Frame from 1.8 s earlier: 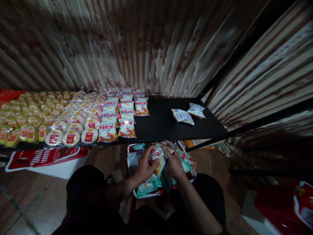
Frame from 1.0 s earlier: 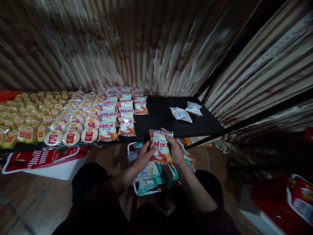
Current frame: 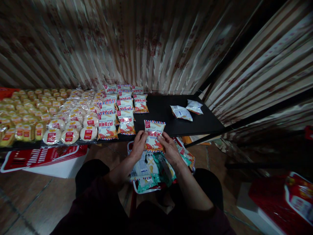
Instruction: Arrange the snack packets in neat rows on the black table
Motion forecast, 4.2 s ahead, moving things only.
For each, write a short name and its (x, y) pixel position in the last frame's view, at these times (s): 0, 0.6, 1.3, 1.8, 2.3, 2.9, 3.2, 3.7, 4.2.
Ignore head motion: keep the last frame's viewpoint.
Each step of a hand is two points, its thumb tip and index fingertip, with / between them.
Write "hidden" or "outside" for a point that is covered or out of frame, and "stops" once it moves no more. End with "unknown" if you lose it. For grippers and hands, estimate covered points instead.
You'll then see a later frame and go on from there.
white and orange shrimp snack packet: (154, 136) (152, 140) (157, 132) (156, 131) (158, 129) (158, 127) (158, 127) (151, 126) (147, 123)
left hand: (148, 132)/(148, 135) (149, 131)/(148, 134) (154, 138)/(155, 129) (155, 138)/(153, 128) (155, 138)/(154, 129) (157, 138)/(155, 127) (156, 137)/(152, 126) (155, 135)/(147, 124) (146, 130)/(142, 122)
right hand: (158, 137)/(157, 131) (157, 142)/(156, 133) (161, 135)/(161, 127) (161, 132)/(159, 127) (161, 130)/(161, 127) (166, 127)/(162, 123) (168, 126)/(164, 121) (160, 128)/(157, 121) (157, 127)/(156, 120)

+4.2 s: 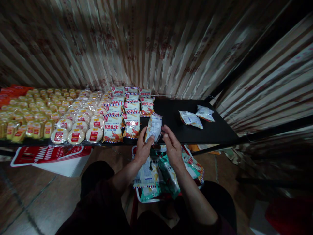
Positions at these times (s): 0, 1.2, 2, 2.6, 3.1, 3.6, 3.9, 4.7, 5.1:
white and orange shrimp snack packet: (154, 129) (156, 131) (156, 131) (157, 131) (157, 131) (159, 131) (159, 129) (162, 125) (159, 120)
left hand: (153, 136)/(148, 127) (153, 132)/(153, 129) (153, 133)/(153, 128) (154, 134)/(152, 126) (152, 134)/(152, 127) (153, 135)/(151, 125) (156, 135)/(152, 125) (158, 135)/(159, 126) (159, 135)/(161, 125)
right hand: (165, 135)/(164, 126) (164, 139)/(166, 130) (163, 140)/(166, 130) (165, 139)/(167, 130) (166, 138)/(165, 132) (164, 139)/(165, 128) (157, 142)/(163, 127) (164, 134)/(166, 126) (163, 128)/(161, 122)

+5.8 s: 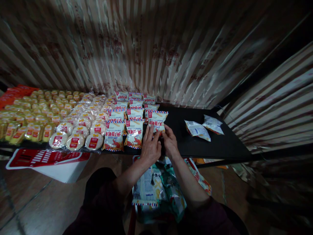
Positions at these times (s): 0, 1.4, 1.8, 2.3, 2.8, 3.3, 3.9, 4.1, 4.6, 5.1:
left hand: (160, 143)/(163, 131) (155, 142)/(156, 129) (155, 142)/(156, 129) (155, 143)/(154, 129) (155, 143)/(154, 128) (154, 142)/(153, 127) (155, 144)/(156, 129) (157, 146)/(160, 133) (158, 170)/(164, 164) (155, 166)/(159, 157)
right hand: (162, 130)/(163, 125) (159, 126)/(163, 119) (157, 125)/(162, 118) (155, 124)/(161, 116) (155, 124)/(162, 116) (155, 124)/(161, 116) (158, 127)/(164, 119) (161, 131)/(167, 123) (182, 163)/(183, 152) (189, 171)/(189, 164)

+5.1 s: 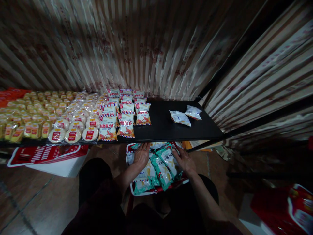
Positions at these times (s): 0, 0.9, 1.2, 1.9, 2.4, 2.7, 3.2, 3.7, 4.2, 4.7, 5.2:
white and orange shrimp snack packet: (157, 146) (157, 146) (157, 152) (156, 154) (157, 156) (157, 156) (157, 159) (158, 158) (161, 158) (160, 148) (158, 145)
left hand: (146, 151)/(149, 143) (147, 157)/(152, 153) (150, 161)/(154, 160) (150, 166)/(151, 154) (154, 169)/(153, 160) (151, 166)/(154, 165) (153, 169)/(154, 165) (154, 171)/(154, 162) (154, 171)/(156, 159) (153, 157)/(151, 150) (153, 144)/(153, 142)
right hand: (174, 151)/(175, 147) (161, 155)/(161, 145) (164, 154)/(162, 149) (164, 155)/(163, 149) (166, 152)/(165, 146) (167, 149)/(167, 143) (169, 150)/(169, 145) (164, 163)/(166, 158) (167, 158)/(170, 151) (163, 147)/(164, 141) (163, 140)/(161, 140)

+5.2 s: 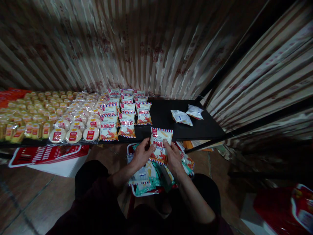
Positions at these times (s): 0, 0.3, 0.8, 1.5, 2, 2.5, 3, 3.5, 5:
white and orange shrimp snack packet: (160, 145) (157, 144) (152, 138) (154, 137) (157, 132) (157, 132) (156, 130) (153, 128) (150, 130)
left hand: (155, 145)/(154, 142) (153, 139)/(153, 143) (146, 135)/(146, 132) (146, 133)/(144, 126) (153, 138)/(154, 129) (154, 138)/(153, 126) (151, 137)/(154, 127) (151, 134)/(149, 125) (147, 131)/(148, 126)
right hand: (165, 140)/(162, 140) (162, 139)/(159, 137) (154, 146)/(155, 136) (157, 141)/(156, 134) (159, 139)/(159, 131) (157, 139)/(159, 129) (158, 139)/(161, 127) (160, 136)/(158, 127) (157, 138)/(156, 128)

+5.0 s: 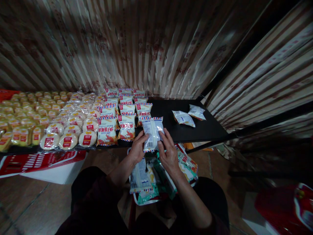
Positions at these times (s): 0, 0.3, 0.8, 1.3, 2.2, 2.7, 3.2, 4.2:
white and orange shrimp snack packet: (153, 134) (154, 133) (153, 133) (154, 132) (158, 130) (162, 129) (160, 129) (151, 124)
right hand: (160, 143)/(159, 131) (162, 142)/(161, 131) (163, 142)/(159, 131) (161, 143)/(160, 130) (154, 144)/(166, 128) (160, 141)/(165, 128) (162, 138)/(162, 128) (156, 128)/(156, 122)

